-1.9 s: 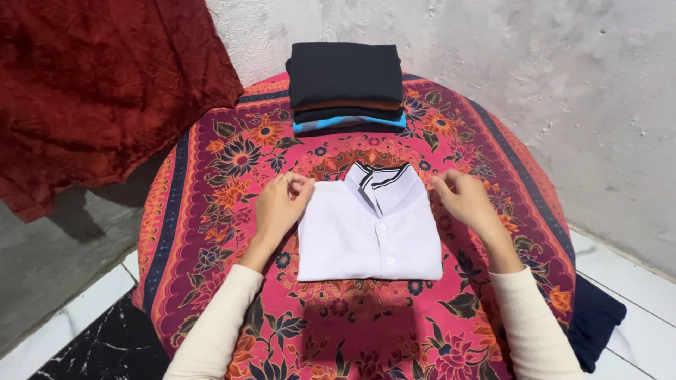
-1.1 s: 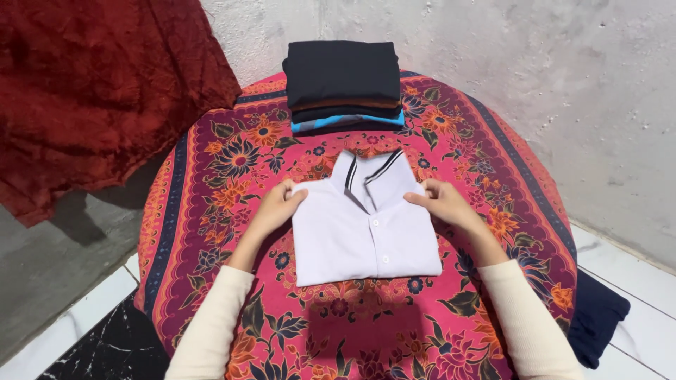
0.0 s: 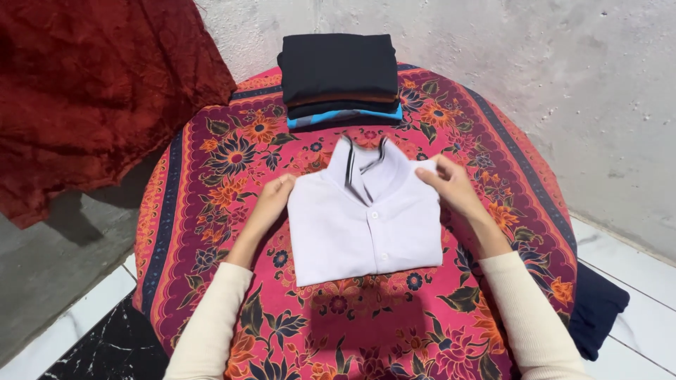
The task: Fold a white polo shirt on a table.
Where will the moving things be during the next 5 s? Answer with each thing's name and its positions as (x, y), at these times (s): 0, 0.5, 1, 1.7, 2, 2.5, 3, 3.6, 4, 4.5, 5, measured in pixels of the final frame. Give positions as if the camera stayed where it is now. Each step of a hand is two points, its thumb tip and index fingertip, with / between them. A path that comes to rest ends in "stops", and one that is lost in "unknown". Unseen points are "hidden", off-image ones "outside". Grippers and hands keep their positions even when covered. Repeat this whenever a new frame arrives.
left hand: (294, 179)/(302, 188) (301, 183)/(296, 187) (303, 195)/(299, 189) (302, 217)/(283, 231) (306, 232)/(310, 235) (304, 261)/(303, 267) (302, 231)/(297, 247) (303, 187)/(296, 191) (348, 155)/(331, 148) (359, 166)/(339, 159) (349, 172)/(341, 171)
right hand: (418, 172)/(420, 171) (424, 177)/(422, 168) (432, 196)/(420, 210) (432, 208)/(437, 230) (427, 228)/(423, 237) (435, 261)/(446, 265) (434, 225)/(445, 242) (428, 187)/(426, 194) (380, 159)/(386, 158) (381, 166)/(386, 160) (407, 171)/(405, 156)

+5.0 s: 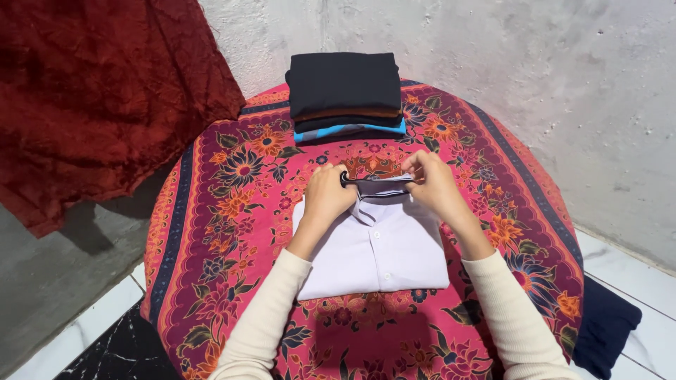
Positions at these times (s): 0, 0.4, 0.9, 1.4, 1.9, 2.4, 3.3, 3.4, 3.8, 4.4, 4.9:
left hand: (352, 185)/(344, 184) (356, 181)/(346, 181) (354, 187)/(340, 187) (334, 180)/(337, 187) (325, 184)/(328, 189) (327, 176)/(327, 184) (331, 187)/(327, 190) (329, 183)/(331, 183) (328, 186)/(333, 174) (317, 182)/(328, 171) (344, 175)/(336, 178)
right hand: (410, 184)/(408, 170) (402, 177)/(400, 178) (403, 170)/(397, 180) (406, 171)/(394, 179) (402, 172)/(398, 186) (402, 183)/(398, 183) (403, 172)/(402, 180) (404, 171)/(398, 174) (400, 171)/(390, 178) (403, 167)/(401, 175) (394, 170)/(394, 170)

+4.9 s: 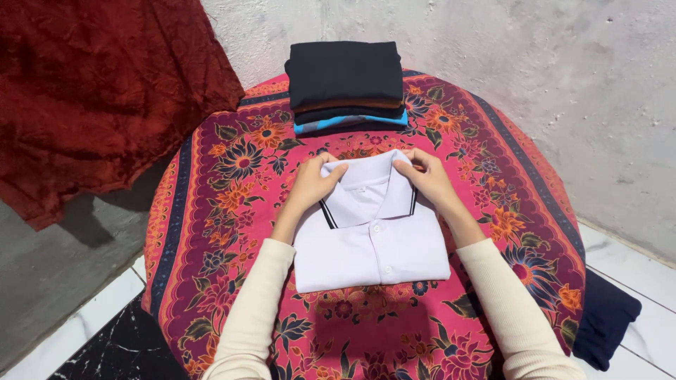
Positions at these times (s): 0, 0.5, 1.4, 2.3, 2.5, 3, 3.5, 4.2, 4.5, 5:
left hand: (345, 167)/(337, 169) (346, 161)/(333, 163) (320, 197)/(315, 202) (288, 192)/(283, 189) (295, 224)/(291, 223) (306, 237)/(299, 247) (297, 234)/(288, 240) (304, 230)/(308, 226) (306, 231)/(309, 232) (303, 238)/(308, 243)
right hand: (396, 162)/(395, 162) (398, 156)/(405, 172) (425, 183)/(422, 188) (437, 200)/(433, 206) (440, 213)/(433, 230) (433, 221)/(438, 241) (443, 214)/(444, 229) (475, 233)/(473, 244) (448, 232)/(440, 245) (451, 238)/(457, 260)

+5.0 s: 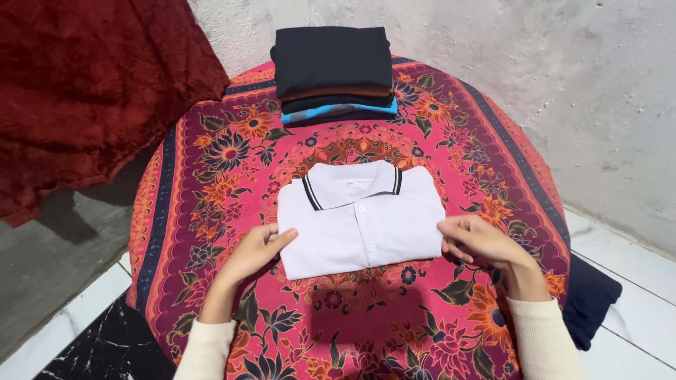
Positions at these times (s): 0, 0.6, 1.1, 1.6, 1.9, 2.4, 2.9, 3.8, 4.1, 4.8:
left hand: (292, 229)/(297, 234) (295, 271)/(291, 267) (293, 271)/(288, 271) (291, 271)/(282, 272) (293, 273)/(288, 272) (288, 281)/(285, 279) (291, 284)/(289, 279) (298, 185)/(300, 180) (295, 191)/(294, 189) (316, 186)/(291, 162)
right hand: (440, 226)/(446, 248) (449, 230)/(453, 257) (456, 229)/(456, 238) (453, 239)/(450, 246) (459, 232)/(456, 240) (457, 241)/(458, 249) (448, 255)/(452, 263) (440, 168)/(429, 167) (420, 186)/(428, 178) (418, 169)/(422, 151)

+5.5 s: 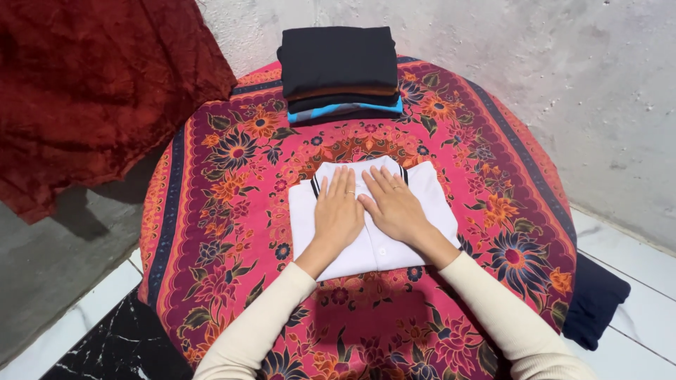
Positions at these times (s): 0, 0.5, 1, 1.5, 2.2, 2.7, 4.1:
white polo shirt with black-striped collar: (371, 220) (371, 220) (371, 220) (371, 220) (371, 220) (371, 222) (373, 204)
left hand: (358, 198)/(350, 171) (308, 183)/(293, 166) (364, 211)/(349, 181) (320, 188)/(302, 168) (305, 198)/(285, 228) (313, 218)/(297, 231) (313, 210)/(319, 199)
right hand: (362, 198)/(366, 172) (415, 182)/(429, 162) (369, 214)/(377, 181) (409, 186)/(418, 160) (439, 185)/(457, 211) (423, 204)/(431, 210) (430, 199)/(425, 177)

